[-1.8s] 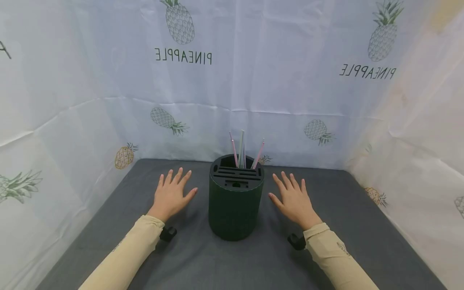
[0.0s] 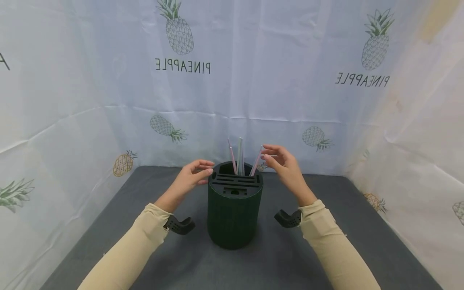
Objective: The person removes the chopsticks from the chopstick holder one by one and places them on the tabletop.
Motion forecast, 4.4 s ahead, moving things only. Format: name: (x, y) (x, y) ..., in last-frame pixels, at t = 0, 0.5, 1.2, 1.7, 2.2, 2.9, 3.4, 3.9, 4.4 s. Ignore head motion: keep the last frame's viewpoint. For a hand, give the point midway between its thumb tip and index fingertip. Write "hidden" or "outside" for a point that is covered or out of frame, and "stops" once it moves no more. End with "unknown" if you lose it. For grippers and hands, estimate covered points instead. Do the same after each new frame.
light blue straw-like chopstick: (254, 167) (254, 167) (254, 166) (255, 163) (267, 135) (297, 160) (278, 208) (277, 219) (276, 222)
right hand: (265, 152) (259, 153) (256, 159) (257, 155) (275, 114) (311, 128) (280, 177) (276, 195) (274, 201)

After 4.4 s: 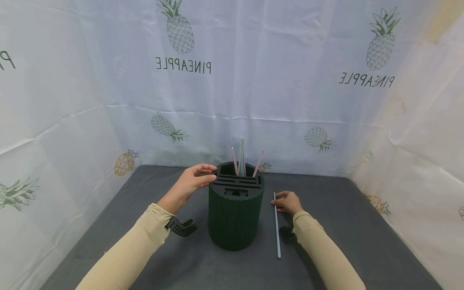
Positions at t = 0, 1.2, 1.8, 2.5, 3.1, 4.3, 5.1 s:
pink straw-like chopstick: (258, 166) (258, 166) (258, 166) (257, 166) (263, 152) (298, 209) (290, 223)
right hand: (275, 202) (282, 167) (266, 157) (259, 164) (272, 135) (300, 177) (287, 198)

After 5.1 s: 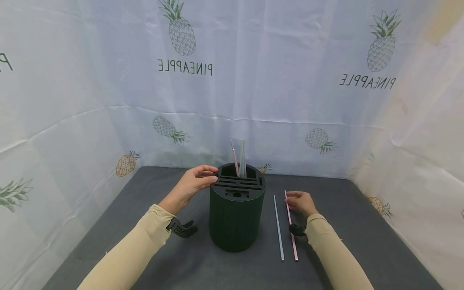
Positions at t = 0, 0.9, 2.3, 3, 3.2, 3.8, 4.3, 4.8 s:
pink straw-like chopstick: (236, 163) (236, 163) (236, 163) (236, 163) (236, 163) (242, 157) (264, 144) (300, 150)
right hand: (288, 200) (283, 206) (255, 142) (234, 160) (234, 163) (243, 145) (283, 114) (317, 121)

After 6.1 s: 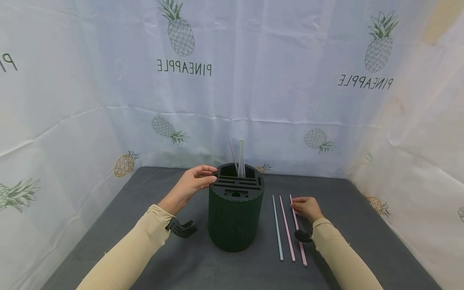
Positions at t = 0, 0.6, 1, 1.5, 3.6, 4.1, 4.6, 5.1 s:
purple straw-like chopstick: (244, 166) (244, 166) (244, 166) (244, 166) (245, 163) (256, 153) (292, 129) (312, 168)
right hand: (293, 206) (291, 209) (291, 208) (297, 186) (244, 156) (259, 140) (310, 105) (326, 138)

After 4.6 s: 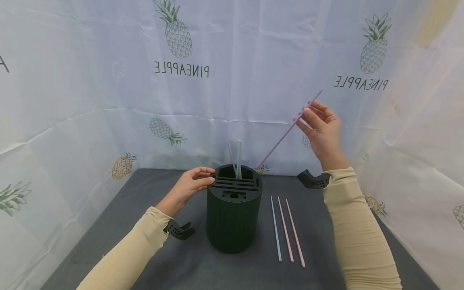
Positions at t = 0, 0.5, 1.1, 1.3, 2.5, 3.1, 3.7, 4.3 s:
purple straw-like chopstick: (289, 130) (309, 169) (309, 217) (309, 223) (304, 233) stops
right hand: (307, 106) (323, 138) (308, 191) (306, 197) (299, 212) (299, 209) (289, 157) (252, 134)

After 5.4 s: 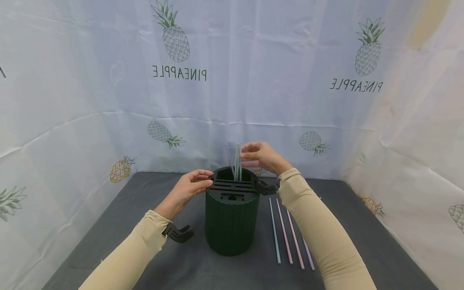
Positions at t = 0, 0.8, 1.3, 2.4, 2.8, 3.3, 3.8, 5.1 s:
pale green straw-like chopstick: (240, 163) (275, 137) (317, 171) (315, 236) (313, 237) (312, 238) (313, 238) hidden
right hand: (240, 153) (296, 105) (330, 142) (308, 211) (306, 213) (304, 215) (304, 208) (243, 142)

